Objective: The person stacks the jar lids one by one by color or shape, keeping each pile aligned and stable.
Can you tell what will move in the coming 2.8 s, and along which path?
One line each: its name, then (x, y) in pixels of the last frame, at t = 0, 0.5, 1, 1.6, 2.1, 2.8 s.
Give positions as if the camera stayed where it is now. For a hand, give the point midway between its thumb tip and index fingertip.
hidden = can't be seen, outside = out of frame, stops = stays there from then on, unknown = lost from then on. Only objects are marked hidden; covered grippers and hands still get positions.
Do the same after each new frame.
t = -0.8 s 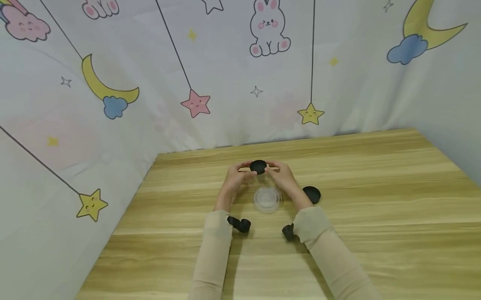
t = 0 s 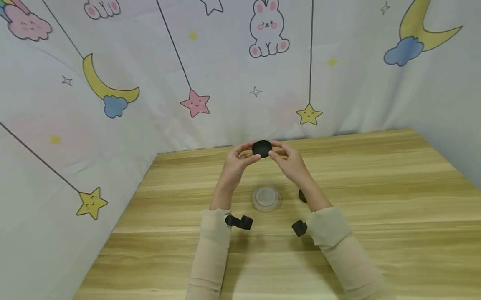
black jar lid: (262, 148) (288, 161) (307, 179) (309, 186) (309, 190) (309, 191)
left hand: (253, 150) (280, 162) (297, 180) (300, 186) (301, 189) (301, 190)
right hand: (264, 147) (290, 159) (308, 175) (311, 184) (310, 187) (310, 189)

